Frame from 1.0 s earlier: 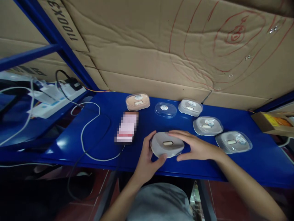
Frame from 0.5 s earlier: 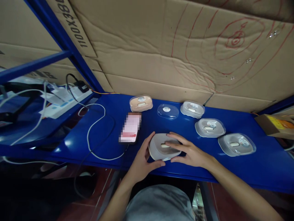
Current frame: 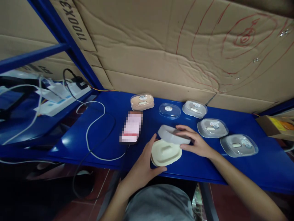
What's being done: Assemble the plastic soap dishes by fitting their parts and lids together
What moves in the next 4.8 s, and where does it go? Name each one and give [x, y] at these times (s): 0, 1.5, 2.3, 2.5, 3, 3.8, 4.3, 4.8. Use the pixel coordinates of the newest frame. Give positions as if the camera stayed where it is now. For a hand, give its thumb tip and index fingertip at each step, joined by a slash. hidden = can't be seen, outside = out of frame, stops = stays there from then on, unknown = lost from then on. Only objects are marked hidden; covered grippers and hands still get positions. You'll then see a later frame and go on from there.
grey slotted soap dish tray: [174, 135] [171, 125] [173, 125] [172, 125] [161, 139] [165, 141] [167, 142] [166, 144]
cream soap dish base: [166, 153] [172, 150] [162, 148] [164, 152] [160, 144] [165, 143] [166, 144] [166, 146]
clear lid with sticker: [170, 110] [170, 110] [170, 110] [170, 110] [170, 110] [171, 118] [167, 139] [166, 141]
left hand: [165, 168]/[155, 136] [167, 162]/[170, 145] [158, 149]/[150, 139] [156, 149]/[155, 142] [145, 139]/[153, 132] [152, 138]/[157, 133] stops
right hand: [179, 148]/[174, 135] [172, 132]/[167, 124] [170, 158]/[163, 146] [175, 140]/[169, 132] [170, 149]/[164, 141] [171, 126]/[172, 114] [173, 154]/[168, 136] [172, 156]/[168, 137]

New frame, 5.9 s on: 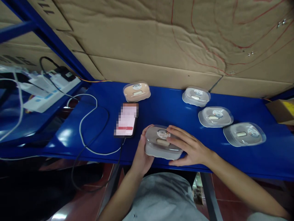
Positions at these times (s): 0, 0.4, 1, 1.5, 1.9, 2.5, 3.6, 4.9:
grey slotted soap dish tray: [164, 142] [164, 142] [180, 113] [184, 104] stops
cream soap dish base: [163, 144] [163, 144] [180, 114] [184, 105] stops
clear lid with sticker: [164, 140] [164, 140] [182, 110] [185, 102] stops
grey slotted soap dish tray: [243, 135] [243, 135] [243, 135] [241, 134] [199, 149] [168, 152] [175, 136] [164, 122]
cream soap dish base: [242, 135] [242, 135] [242, 135] [241, 134] [198, 149] [167, 152] [163, 151] [160, 149]
clear lid with sticker: [245, 133] [245, 133] [245, 133] [242, 132] [200, 147] [175, 130] [158, 104] [158, 104]
left hand: [142, 132]/[153, 127] [145, 136]/[152, 127] [156, 137]/[153, 123] [159, 139]/[163, 129] [176, 162]/[178, 139] [159, 164]/[159, 134] [161, 162]/[157, 134] [159, 158]/[146, 132]
right hand: [170, 164]/[167, 138] [172, 166]/[166, 139] [182, 122]/[181, 107] [245, 131]/[245, 120] [203, 163]/[204, 141] [178, 142]/[176, 124] [178, 153]/[175, 141] [169, 166]/[162, 145]

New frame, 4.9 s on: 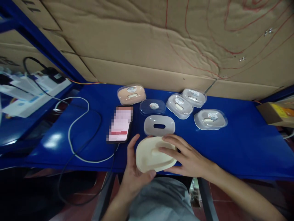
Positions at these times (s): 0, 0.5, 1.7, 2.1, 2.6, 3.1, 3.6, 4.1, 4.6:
grey slotted soap dish tray: [159, 126] [161, 124] [158, 145] [156, 142] [155, 143] [154, 143] [155, 146] [155, 148] [157, 151]
cream soap dish base: [156, 154] [152, 158] [158, 145] [156, 143] [155, 143] [154, 144] [156, 145] [156, 147] [159, 149]
clear lid with sticker: [153, 107] [153, 107] [157, 116] [161, 120] [155, 142] [155, 142] [155, 145] [156, 147] [158, 151]
left hand: [154, 165]/[140, 137] [138, 153]/[142, 145] [145, 140]/[151, 135] [142, 139]/[148, 136] [142, 141]/[147, 129] [142, 140]/[148, 130] [144, 145]/[148, 131] [142, 151]/[148, 132] [151, 165]/[153, 134]
right hand: [165, 172]/[158, 150] [169, 136]/[163, 129] [161, 129]/[157, 114] [168, 135]/[165, 116] [168, 155]/[160, 141] [167, 154]/[160, 142] [168, 156]/[162, 147] [167, 159]/[161, 151] [164, 167]/[161, 155]

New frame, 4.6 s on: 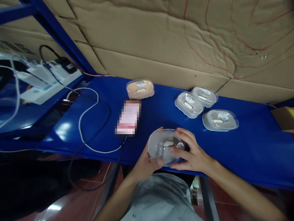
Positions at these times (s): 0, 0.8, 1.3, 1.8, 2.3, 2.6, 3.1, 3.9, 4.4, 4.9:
grey slotted soap dish tray: [189, 105] [189, 105] [189, 105] [189, 105] [189, 105] [187, 104] [169, 134] [165, 140] [165, 138] [171, 122]
cream soap dish base: [188, 106] [188, 106] [188, 106] [188, 106] [188, 106] [187, 105] [168, 135] [165, 140] [164, 142] [167, 153]
clear lid with sticker: [189, 103] [189, 103] [189, 103] [189, 103] [189, 103] [187, 102] [169, 131] [175, 108] [175, 105] [175, 105]
grey slotted soap dish tray: [166, 147] [167, 148] [167, 145] [185, 145] [212, 140] [212, 137] stops
cream soap dish base: [168, 145] [167, 147] [168, 145] [185, 144] [214, 143] [212, 140] stops
clear lid with sticker: [167, 147] [167, 149] [168, 144] [186, 142] [215, 141] [215, 138] stops
left hand: [160, 161]/[161, 130] [151, 143]/[161, 130] [150, 135]/[160, 129] [159, 141]/[161, 128] [164, 147]/[167, 137] [159, 144]/[160, 134] [165, 147]/[153, 122] [160, 153]/[156, 129] [162, 151]/[154, 126] [159, 165]/[165, 139]
right hand: [170, 164]/[169, 151] [171, 169]/[169, 154] [170, 162]/[166, 149] [187, 159]/[182, 146] [207, 136]/[208, 121] [187, 113]/[191, 97] [177, 141]/[170, 122] [178, 119]/[177, 104] [169, 155]/[161, 130] [170, 132]/[171, 115]

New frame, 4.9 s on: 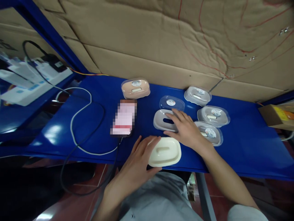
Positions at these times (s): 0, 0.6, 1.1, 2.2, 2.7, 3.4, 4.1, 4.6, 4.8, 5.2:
grey slotted soap dish tray: [167, 121] [169, 120] [166, 116] [157, 137] [159, 141] [156, 140] [165, 128] [172, 93] stops
cream soap dish base: [164, 152] [157, 144] [156, 150] [157, 138] [159, 142] [157, 142] [166, 129] [172, 94] stops
clear lid with sticker: [172, 104] [172, 104] [172, 104] [171, 103] [173, 113] [157, 138] [165, 126] [172, 91] stops
grey slotted soap dish tray: [208, 134] [208, 134] [208, 134] [208, 134] [208, 134] [208, 134] [208, 134] [208, 134] [208, 134] [199, 138]
cream soap dish base: [205, 135] [205, 135] [205, 135] [205, 135] [205, 135] [205, 135] [205, 135] [205, 135] [202, 137] [199, 140]
clear lid with sticker: [209, 133] [209, 133] [209, 133] [209, 133] [209, 133] [209, 133] [209, 133] [209, 133] [209, 133] [201, 138]
left hand: [156, 164]/[161, 138] [154, 152]/[137, 124] [142, 147]/[146, 133] [144, 132]/[150, 126] [145, 133]/[150, 132] [143, 129]/[152, 130] [151, 139]/[145, 124] [150, 139]/[148, 127] [152, 140]/[152, 130] [157, 141]/[158, 131]
right hand: [166, 131]/[167, 114] [165, 138]/[156, 130] [169, 129]/[164, 120] [176, 117]/[175, 108] [169, 121]/[171, 106] [158, 153]/[151, 132] [163, 148]/[158, 133] [166, 136]/[163, 125] [191, 138]/[189, 120] [191, 145]/[187, 128]

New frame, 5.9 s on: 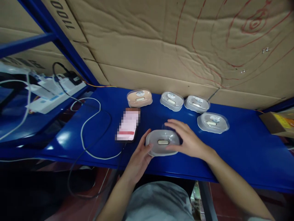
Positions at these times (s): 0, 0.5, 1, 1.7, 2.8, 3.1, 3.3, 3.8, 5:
grey slotted soap dish tray: [163, 142] [166, 144] [164, 147] [163, 132] [172, 133] [170, 129] [168, 136] [159, 137] [161, 150]
cream soap dish base: [163, 143] [164, 144] [163, 147] [157, 158] [158, 156] [151, 155] [154, 152] [156, 138] [159, 147]
clear lid with sticker: [170, 133] [179, 122] [186, 124] [186, 124] [186, 124] [186, 124] [186, 124] [186, 124] [176, 125]
left hand: [153, 141]/[151, 130] [163, 157]/[150, 130] [161, 157]/[151, 134] [149, 170]/[150, 145] [148, 155]/[145, 139] [139, 153]/[139, 137] [138, 145]/[144, 135] [141, 134]/[146, 127] [145, 136]/[150, 135]
right hand: [166, 148]/[165, 125] [170, 134]/[167, 119] [164, 159]/[157, 137] [162, 141]/[161, 125] [169, 143]/[161, 134] [167, 137]/[162, 131] [167, 145]/[160, 137] [162, 151]/[153, 145] [174, 132]/[173, 118]

